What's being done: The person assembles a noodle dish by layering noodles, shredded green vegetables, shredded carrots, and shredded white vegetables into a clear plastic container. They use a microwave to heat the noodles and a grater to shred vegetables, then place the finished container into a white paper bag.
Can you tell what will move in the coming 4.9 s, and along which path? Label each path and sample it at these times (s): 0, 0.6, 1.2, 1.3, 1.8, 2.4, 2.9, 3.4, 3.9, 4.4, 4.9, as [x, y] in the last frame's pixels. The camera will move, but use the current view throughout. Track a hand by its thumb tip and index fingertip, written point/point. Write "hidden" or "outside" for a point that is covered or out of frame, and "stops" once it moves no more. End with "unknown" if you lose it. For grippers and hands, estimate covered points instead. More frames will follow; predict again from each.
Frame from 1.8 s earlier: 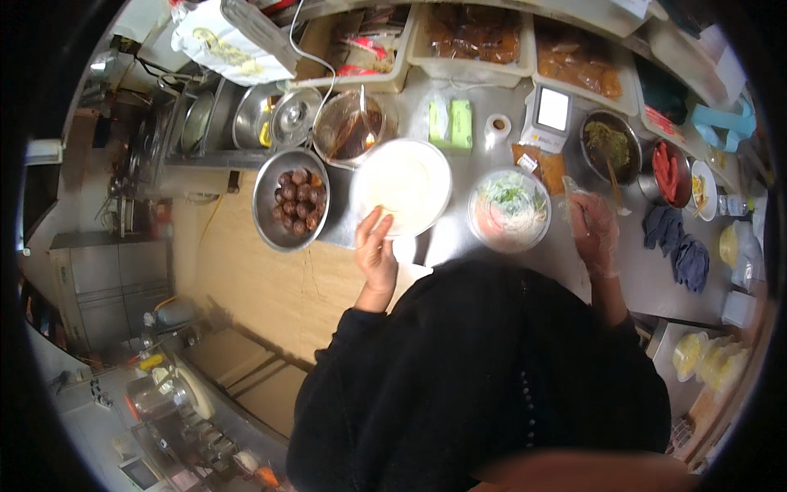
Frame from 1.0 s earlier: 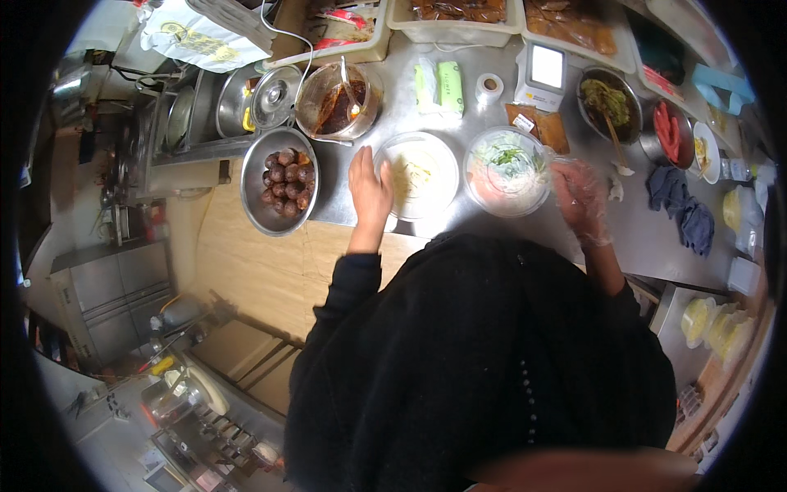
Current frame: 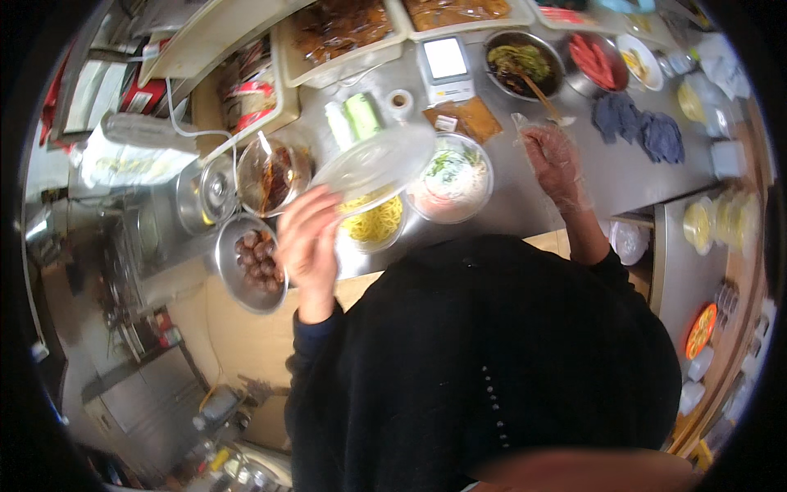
clear plastic container of noodles: [371, 216] [371, 216] [381, 240] [377, 266] [341, 399] [365, 453] [393, 462] [418, 459] [427, 474] outside outside
clear round plastic lid: [373, 169] [514, 154] hidden hidden hidden hidden hidden hidden hidden hidden hidden
left hand: [339, 219]/[336, 215] [416, 194]/[397, 182] [368, 272]/[374, 276] [369, 296]/[373, 301] [355, 413]/[357, 415] [379, 464]/[379, 462] [403, 468]/[403, 468] [421, 464]/[422, 464] [419, 484]/[428, 478] outside outside
right hand: [529, 142]/[527, 135] [581, 170]/[579, 162] [465, 155]/[456, 149] [421, 182]/[411, 177] [279, 364]/[278, 363] [286, 449]/[286, 449] outside [410, 479]/[410, 478] outside outside outside

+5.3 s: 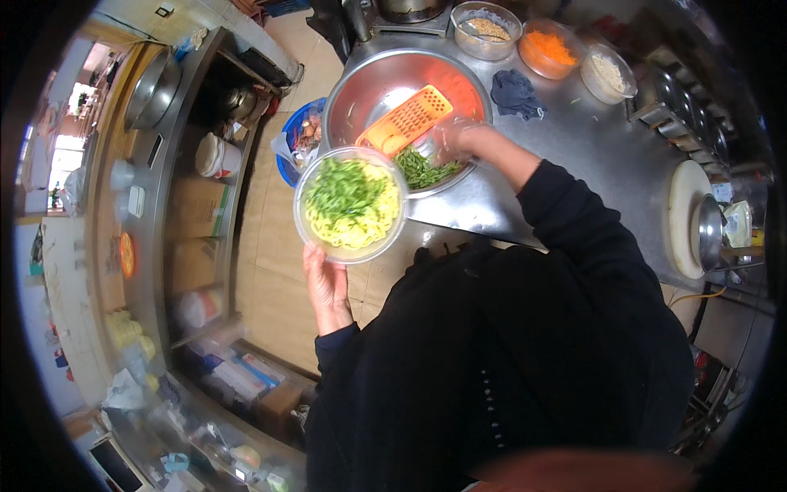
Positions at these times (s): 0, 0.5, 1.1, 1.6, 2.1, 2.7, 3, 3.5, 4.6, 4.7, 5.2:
clear plastic container of noodles: [352, 204] [326, 216] [389, 165] [420, 161] [509, 147] [517, 163] [516, 153] [520, 152] [526, 146] stops
handful of shredded cucumber: [346, 191] [315, 205] hidden hidden hidden hidden hidden hidden hidden hidden hidden
handful of shredded carrot: hidden hidden hidden hidden hidden hidden hidden [538, 55] [558, 77] [539, 109] [523, 152]
left hand: [320, 248]/[318, 226] [302, 262]/[302, 244] [351, 199]/[351, 197] [384, 183]/[382, 177] [470, 165]/[465, 160] [493, 175]/[489, 166] [493, 172]/[490, 165] [495, 176]/[496, 167] [503, 173]/[504, 163] [506, 170]/[506, 162] [515, 168]/[507, 170]
right hand: [437, 163]/[444, 143] [429, 162]/[426, 149] [397, 121]/[389, 106] [398, 140]/[380, 131] [584, 87]/[577, 83] [585, 69]/[585, 64] [546, 57]/[547, 50] [546, 60]/[546, 54] [566, 75]/[558, 69] [550, 111]/[541, 103] [547, 162]/[536, 155]

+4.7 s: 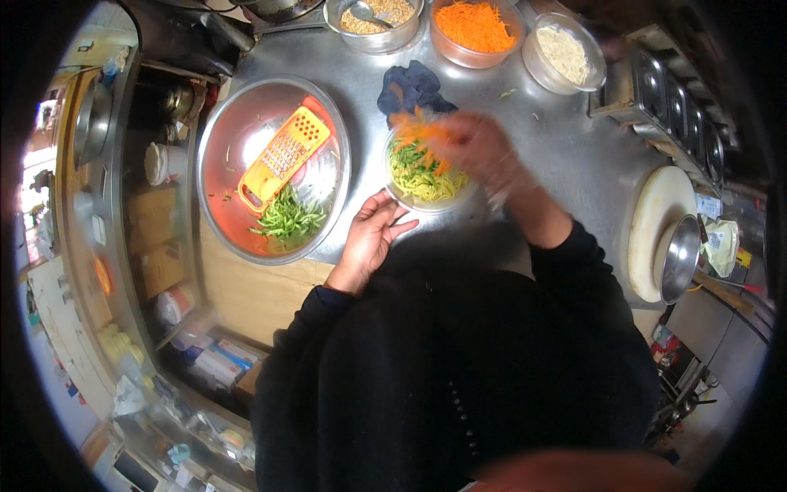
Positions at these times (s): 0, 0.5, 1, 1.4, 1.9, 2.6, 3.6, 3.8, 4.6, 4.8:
handful of shredded carrot: [422, 135] [411, 182] [431, 183] [446, 188] [428, 188] stops
handful of white vegetable shreds: hidden hidden hidden hidden [576, 63] [568, 55] [451, 167] stops
handful of white vegetable shreds: hidden hidden hidden hidden hidden hidden hidden hidden [564, 59] [582, 58]
left hand: [390, 205]/[396, 191] [404, 200]/[393, 204] [405, 179]/[420, 158] [418, 195]/[433, 183] [412, 200]/[421, 192] [406, 191]/[404, 188] [405, 206]/[405, 197] [415, 205]/[411, 195] [400, 200]/[401, 191] [401, 208]/[401, 201]
right hand: [435, 140]/[427, 125] [442, 195]/[430, 184] [472, 159]/[468, 149] [479, 156]/[475, 146] [588, 57]/[596, 52] [580, 45]/[581, 43] [475, 163]/[470, 153] [467, 163]/[459, 155] [568, 58]/[569, 56] [587, 51]/[589, 49]

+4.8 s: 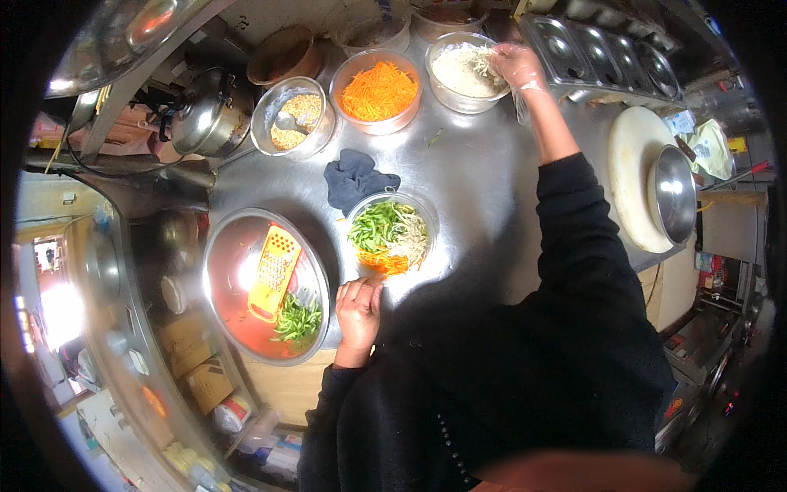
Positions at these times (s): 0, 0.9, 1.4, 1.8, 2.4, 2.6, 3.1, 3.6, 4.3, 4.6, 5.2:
handful of white vegetable shreds: [486, 65] [414, 227] [414, 234] [414, 234] [409, 241] [405, 240] [412, 241] stops
left hand: [379, 286]/[376, 282] [405, 272]/[409, 257] [387, 257]/[387, 251] [379, 227]/[379, 220] [379, 290]/[384, 278] [383, 287]/[387, 277] [381, 259]/[379, 248] [395, 298]/[381, 284] [434, 273]/[423, 234] [406, 265]/[382, 229] [220, 330]/[222, 324]
right hand: [487, 54]/[490, 51] [431, 228]/[418, 225] [424, 166]/[419, 163] [418, 187]/[415, 179] [430, 247]/[425, 244] [425, 263]/[421, 263] [432, 231]/[422, 226] [438, 194]/[430, 187] [442, 196]/[436, 190] [432, 239]/[417, 228] [450, 233]/[420, 222]

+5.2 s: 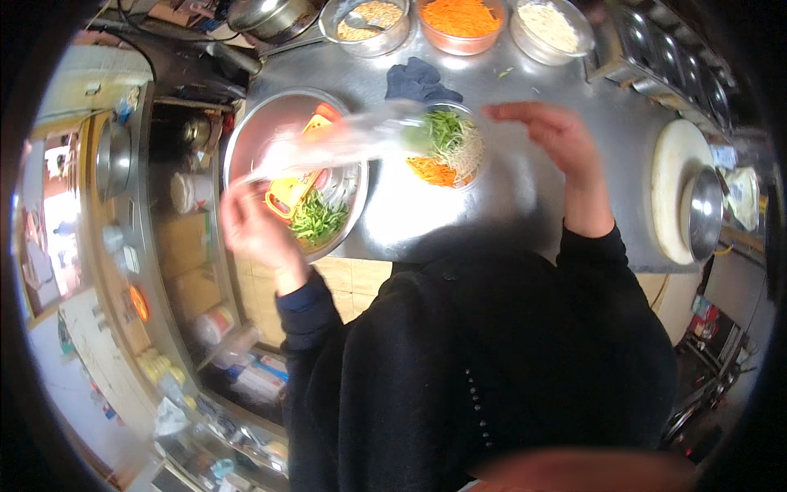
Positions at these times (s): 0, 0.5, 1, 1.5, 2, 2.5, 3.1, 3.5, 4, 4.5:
clear plastic container of noodles: [441, 145] [442, 144] [442, 156] [367, 276] [301, 364] [302, 428] [313, 446] [315, 441] stops
clear round plastic lid: hidden hidden hidden hidden [259, 437] [259, 437] [259, 437] [259, 437] [274, 446] [299, 473]
handful of shredded carrot: [432, 170] [432, 170] [433, 181] [357, 324] [308, 394] [297, 435] [301, 454] stops
handful of white vegetable shreds: [466, 151] [467, 153] [467, 162] [373, 284] [289, 375] [286, 431] [297, 451] [298, 447] [300, 446] hidden
left hand: [246, 187]/[251, 181] [295, 220]/[287, 203] [331, 259]/[324, 248] [338, 299]/[341, 281] [300, 378]/[301, 362] [316, 447]/[311, 435] [325, 460]/[322, 451] [324, 455]/[325, 444] [327, 450]/[329, 447] [332, 455]/[331, 450]
right hand: [525, 130]/[499, 113] [481, 151]/[484, 141] [478, 163]/[469, 157] [391, 253]/[387, 253] [290, 365]/[296, 360] [252, 373]/[262, 369] [256, 412]/[263, 408] [254, 419]/[263, 413] [260, 438]/[262, 439] [286, 461]/[288, 467]

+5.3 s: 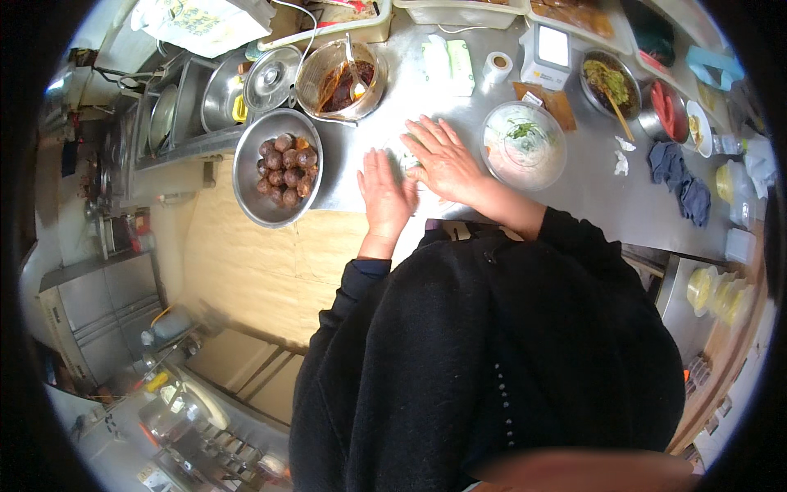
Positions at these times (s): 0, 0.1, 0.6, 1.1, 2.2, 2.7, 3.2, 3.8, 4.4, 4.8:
clear round plastic lid: [419, 173] [419, 173] [429, 160] [433, 133] [433, 133] [433, 133] [433, 133] [433, 133] [433, 133] hidden
white takeaway bag with yellow print: [199, 21] [199, 21] [199, 21] [199, 21] [172, 0] [430, 34] [452, 120] [475, 135] [495, 166] [449, 144]
left hand: [417, 181]/[379, 152] [441, 198]/[390, 156] [450, 199]/[396, 146] [350, 89]/[348, 97] outside/[188, 13] [431, 117]/[440, 116] [461, 189]/[463, 180] [479, 144]/[471, 147] [439, 177]/[411, 123] [348, 163]/[353, 140]
right hand: [411, 170]/[406, 136] [408, 163]/[403, 127] [415, 154]/[412, 121] [460, 114]/[458, 106] [517, 154]/[516, 151] [562, 90]/[551, 65] [514, 117]/[513, 122] [500, 155]/[513, 157] [523, 127]/[522, 135] [515, 143]/[515, 126]

